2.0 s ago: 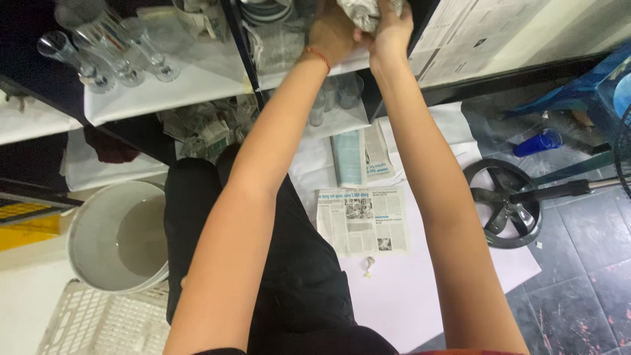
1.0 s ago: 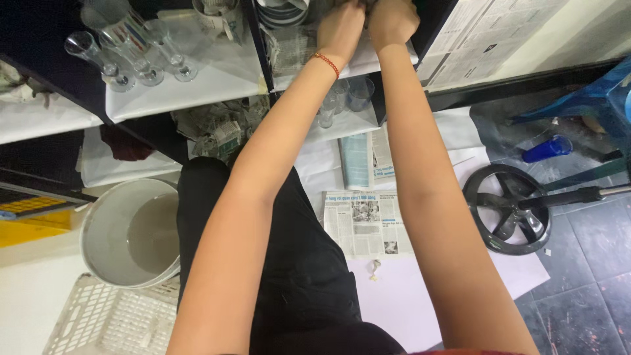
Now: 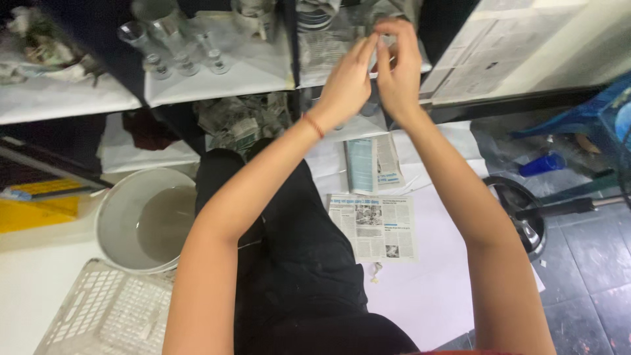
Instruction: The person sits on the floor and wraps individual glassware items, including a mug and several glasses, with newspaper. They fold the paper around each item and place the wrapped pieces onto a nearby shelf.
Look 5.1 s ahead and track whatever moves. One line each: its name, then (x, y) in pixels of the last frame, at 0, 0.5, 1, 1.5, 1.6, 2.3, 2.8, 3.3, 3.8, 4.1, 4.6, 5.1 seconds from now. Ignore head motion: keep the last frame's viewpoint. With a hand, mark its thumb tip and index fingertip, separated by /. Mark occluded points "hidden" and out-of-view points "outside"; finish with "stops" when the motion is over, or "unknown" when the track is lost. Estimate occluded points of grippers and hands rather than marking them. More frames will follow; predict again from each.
newspaper sheet with green, yellow and red print: hidden hidden (227, 117) (219, 119) (218, 118) (212, 116) (218, 139) (215, 148) (228, 131) (240, 138) (210, 157) (197, 178)
left hand: (361, 70)/(373, 32) (233, 141)/(234, 110) (184, 145)/(185, 128) (185, 146)/(183, 126) (184, 147)/(180, 126) (211, 135)/(189, 117) (198, 136)/(199, 137) (202, 139)/(202, 143) (238, 162)/(219, 132) (246, 173)/(227, 140) (174, 157)/(187, 165) (138, 143)/(144, 145)
right hand: (380, 43)/(377, 30) (255, 114)/(247, 101) (239, 118)/(232, 116) (223, 119)/(223, 118) (226, 132)/(223, 114) (229, 122)/(234, 118) (237, 135)/(250, 125) (225, 144)/(230, 144) (267, 127)/(255, 128) (257, 131)/(242, 130) (254, 136)/(269, 145) (239, 149)/(249, 124)

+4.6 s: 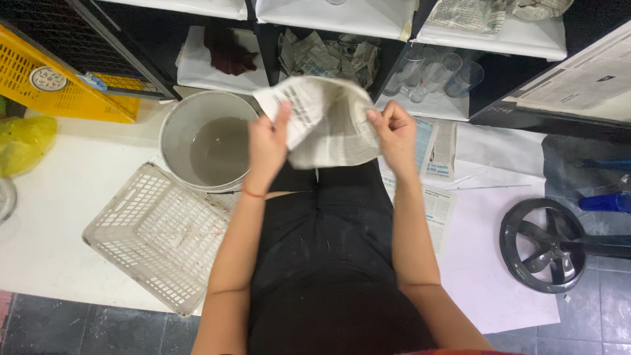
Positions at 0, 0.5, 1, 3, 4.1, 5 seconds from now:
newspaper sheet with green, yellow and red print: (320, 120) (303, 138) (270, 137) (331, 64) (323, 64) (325, 66)
left hand: (291, 111)/(294, 121) (266, 87)/(264, 90) (306, 93)/(294, 87) (354, 37)/(342, 31) (347, 41)/(341, 43) (354, 39)/(348, 46)
right hand: (371, 112)/(380, 125) (352, 122)/(375, 99) (298, 118)/(314, 75) outside outside outside

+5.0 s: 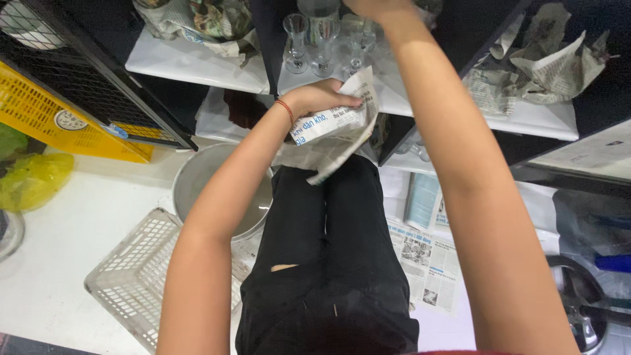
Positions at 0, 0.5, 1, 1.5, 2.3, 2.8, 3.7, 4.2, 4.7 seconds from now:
newspaper sheet with green, yellow and red print: (333, 126) (338, 129) (330, 126) (293, 171) (288, 200) (333, 170) (268, 206) (268, 221) (248, 216)
striped ceramic mug: (320, 14) (326, 14) (336, 2) (341, 155) (332, 222) (364, 198) (320, 241) (322, 272) (305, 275)
left hand: (360, 105)/(354, 108) (360, 107)/(353, 107) (353, 107)/(350, 106) (331, 152)/(341, 134) (356, 195)/(353, 186) (311, 192)/(323, 175) (329, 278)/(319, 210) (324, 304)/(328, 237) (302, 306)/(314, 240)
right hand: (349, 7)/(355, 7) (343, 2)/outside outside (366, 143)/(369, 139) (361, 201)/(357, 189) (385, 185)/(389, 179) (328, 214)/(347, 192) (326, 234)/(339, 225) (341, 246)/(343, 230)

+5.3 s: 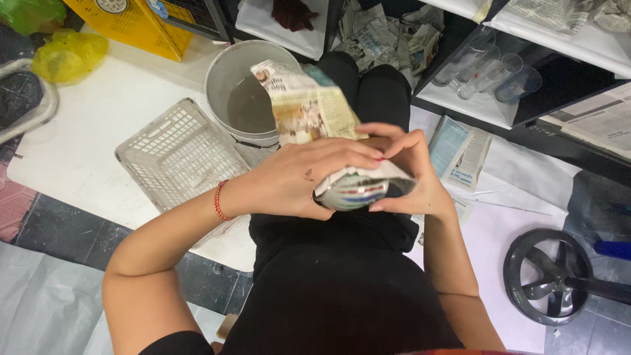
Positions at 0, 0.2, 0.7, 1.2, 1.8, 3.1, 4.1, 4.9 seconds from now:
newspaper sheet with green, yellow and red print: (317, 120) (324, 124) (397, 172) (381, 173) (389, 164) (346, 112) (359, 144) (352, 151)
striped ceramic mug: (353, 191) (354, 195) (343, 166) (332, 145) (336, 152) (402, 156) (363, 174) (358, 182)
left hand: (336, 212)/(374, 168) (329, 212)/(373, 176) (323, 206)/(363, 139) (318, 185)/(352, 113) (318, 191)/(360, 121) (347, 192)/(356, 139) (362, 189)/(364, 130) (336, 189)/(350, 137)
right hand: (369, 209)/(385, 150) (363, 223)/(372, 144) (381, 180)/(384, 149) (407, 158)/(401, 137) (411, 161)/(411, 138) (393, 202)/(423, 119) (379, 188)/(370, 162) (424, 191)/(400, 171)

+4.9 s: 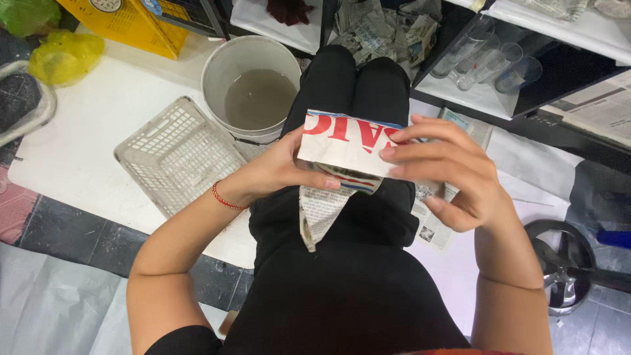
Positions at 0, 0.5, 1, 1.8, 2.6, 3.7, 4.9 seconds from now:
newspaper sheet with green, yellow and red print: (347, 148) (357, 151) (358, 156) (377, 112) (410, 131) (416, 121) (407, 201)
striped ceramic mug: (355, 179) hidden hidden (429, 131) (430, 102) hidden hidden
left hand: (332, 187)/(345, 133) (347, 191)/(354, 116) (351, 189)/(337, 94) (331, 144)/(332, 95) (375, 175)/(384, 149) (406, 178)/(420, 131) (363, 164)/(402, 138)
right hand: (420, 187)/(395, 168) (369, 185)/(373, 142) (368, 193)/(351, 120) (456, 159)/(445, 96) (395, 151)/(454, 100) (416, 168)/(459, 115) (407, 157)/(382, 145)

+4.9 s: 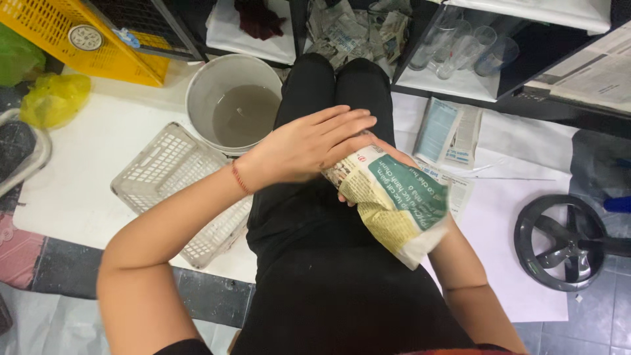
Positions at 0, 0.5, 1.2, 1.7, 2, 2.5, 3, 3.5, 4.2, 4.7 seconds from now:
newspaper sheet with green, yellow and red print: (386, 195) (350, 187) (321, 170) (337, 155) (343, 161) (334, 156) (335, 157) (340, 152) (362, 158) (369, 138)
left hand: (338, 165)/(370, 135) (347, 172)/(349, 129) (341, 153)/(318, 124) (358, 164)/(328, 141) (363, 174)/(335, 140) (359, 168)/(326, 131) (359, 167)/(330, 132) (364, 170)/(330, 129) (373, 173)/(356, 132) (372, 170)/(354, 106)
right hand: (381, 152)/(357, 144) (381, 135)/(357, 124) (328, 206)/(338, 172) (352, 167)/(368, 151) (345, 165)/(353, 132) (346, 175)/(340, 160) (338, 159)/(342, 149) (341, 181)/(346, 159) (345, 184)/(372, 126) (354, 165)/(372, 111)

